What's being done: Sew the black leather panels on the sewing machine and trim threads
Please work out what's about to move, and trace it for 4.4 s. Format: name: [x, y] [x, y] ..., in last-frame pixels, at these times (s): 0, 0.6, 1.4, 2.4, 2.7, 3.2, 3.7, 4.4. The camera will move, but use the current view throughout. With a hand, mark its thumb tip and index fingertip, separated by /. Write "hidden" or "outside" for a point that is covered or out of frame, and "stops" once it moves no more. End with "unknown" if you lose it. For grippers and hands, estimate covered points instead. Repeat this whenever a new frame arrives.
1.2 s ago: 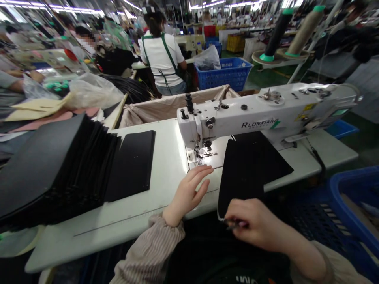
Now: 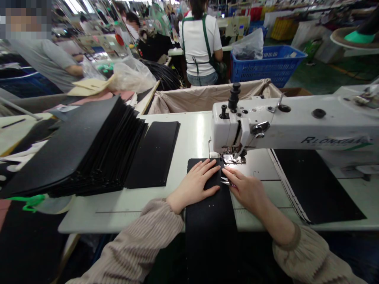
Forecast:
black leather panel: [210, 215] [211, 214] [208, 207] [207, 173] [207, 162] [205, 150] [203, 142] [204, 140]
left hand: [219, 188]/[221, 167] [219, 188]/[222, 167] [216, 185]/[221, 170] [215, 183]/[222, 170] [214, 181]/[221, 171] [214, 180]/[220, 170] [214, 178]/[218, 165] [215, 177]/[217, 161]

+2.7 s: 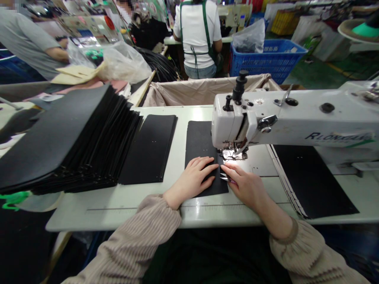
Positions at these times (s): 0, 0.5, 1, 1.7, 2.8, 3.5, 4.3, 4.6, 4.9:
thread snips: [227, 177] [227, 178] [227, 178] [228, 177] [252, 151] [261, 187] [295, 222] [288, 242] [267, 235]
black leather panel: [206, 158] [204, 145] [203, 137] [203, 134] [202, 134] [202, 136] [201, 209] stops
left hand: [213, 177]/[220, 166] [213, 176]/[219, 165] [213, 174]/[217, 160] [214, 173]/[216, 156] [218, 170]/[220, 154] [217, 165]/[215, 149] [217, 235]/[224, 222] [257, 230]/[255, 225] [255, 229]/[253, 228]
right hand: [230, 179]/[222, 167] [230, 179]/[222, 166] [232, 180]/[222, 167] [231, 180]/[221, 169] [244, 146]/[249, 151] [250, 189]/[251, 190] [284, 221]/[278, 218] [283, 241]/[281, 239] [269, 240]/[269, 238]

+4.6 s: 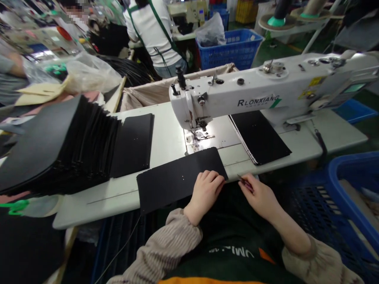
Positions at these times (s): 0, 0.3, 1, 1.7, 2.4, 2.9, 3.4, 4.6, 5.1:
thread snips: [246, 184] [233, 184] [238, 179] [238, 159] [223, 158] [208, 170] [211, 164] hidden hidden
black leather panel: [182, 178] [182, 178] [183, 178] [186, 197] [190, 186] [187, 188] [185, 188] [193, 187] [112, 161]
left hand: [224, 182]/[224, 180] [222, 181]/[221, 182] [192, 210]/[188, 203] [121, 202]/[125, 191] [150, 181]/[145, 171] [152, 181]/[147, 172] [152, 182]/[146, 172] [149, 182]/[151, 177] unknown
right hand: [241, 184]/[242, 184] [233, 187]/[235, 187] [229, 182]/[233, 174] [226, 163]/[226, 160] [219, 161]/[218, 153] [203, 172]/[204, 170] [209, 166]/[210, 164] unknown

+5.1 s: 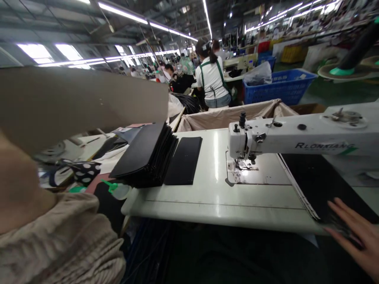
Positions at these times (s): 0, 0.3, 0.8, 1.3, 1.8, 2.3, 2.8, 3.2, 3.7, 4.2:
thread snips: hidden hidden [237, 257] [244, 180] stops
black leather panel: [174, 170] [144, 145] [140, 148] stops
black leather panel: [326, 186] [296, 196] [249, 212] [224, 215] [228, 209] [229, 208] [228, 207] [228, 202] [227, 188] [226, 176]

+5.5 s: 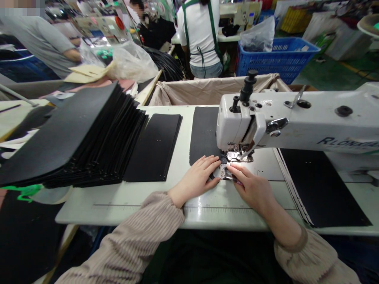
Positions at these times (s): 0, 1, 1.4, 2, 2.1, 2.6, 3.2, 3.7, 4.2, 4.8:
thread snips: [232, 177] [234, 177] [234, 177] [240, 179] [252, 189] [301, 238] [280, 233] [293, 236] [272, 226] [276, 228]
black leather panel: [207, 139] [206, 133] [206, 135] [196, 175] [186, 190] [213, 203] [217, 207] stops
left hand: [220, 179]/[224, 163] [221, 178]/[223, 157] [222, 177]/[223, 157] [215, 188]/[204, 168] [204, 210]/[196, 185] [231, 236]/[234, 211] [274, 230]/[273, 229] [262, 275]/[266, 272] [213, 236]/[213, 240] [168, 235]/[180, 222]
right hand: [237, 180]/[228, 166] [237, 180]/[229, 167] [237, 179]/[229, 167] [241, 183]/[234, 173] [250, 192]/[242, 181] [290, 233]/[281, 221] [285, 245]/[281, 240] [285, 236]/[284, 233] [265, 229]/[261, 208] [271, 230]/[264, 214]

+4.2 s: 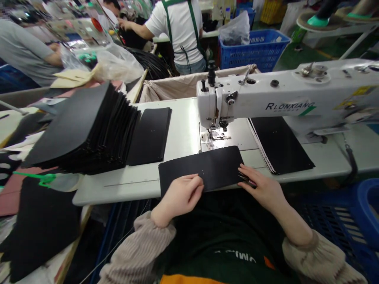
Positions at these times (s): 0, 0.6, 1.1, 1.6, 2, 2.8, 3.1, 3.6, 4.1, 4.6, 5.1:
thread snips: [247, 180] [249, 180] [268, 169] [263, 169] [291, 172] [289, 175] [241, 214] [210, 148] [216, 151] stops
black leather panel: [202, 171] [203, 171] [208, 196] [205, 194] [29, 67] [67, 123] stops
black leather panel: [281, 144] [281, 144] [281, 144] [281, 144] [281, 144] [281, 147] [245, 167] [192, 192] [201, 178] stops
left hand: [201, 188]/[202, 191] [168, 195]/[177, 186] [156, 187]/[159, 176] [145, 179]/[151, 174] outside [171, 161]/[174, 149] [225, 171]/[233, 155] [198, 172]/[200, 156] [208, 159]/[210, 143] stops
right hand: [242, 183]/[239, 169] [245, 181]/[241, 172] [254, 172]/[255, 174] [252, 171]/[251, 171] [279, 172]/[278, 159] [285, 176]/[279, 166] [239, 214]/[231, 210] [215, 151]/[206, 142] [219, 153]/[212, 144] stops

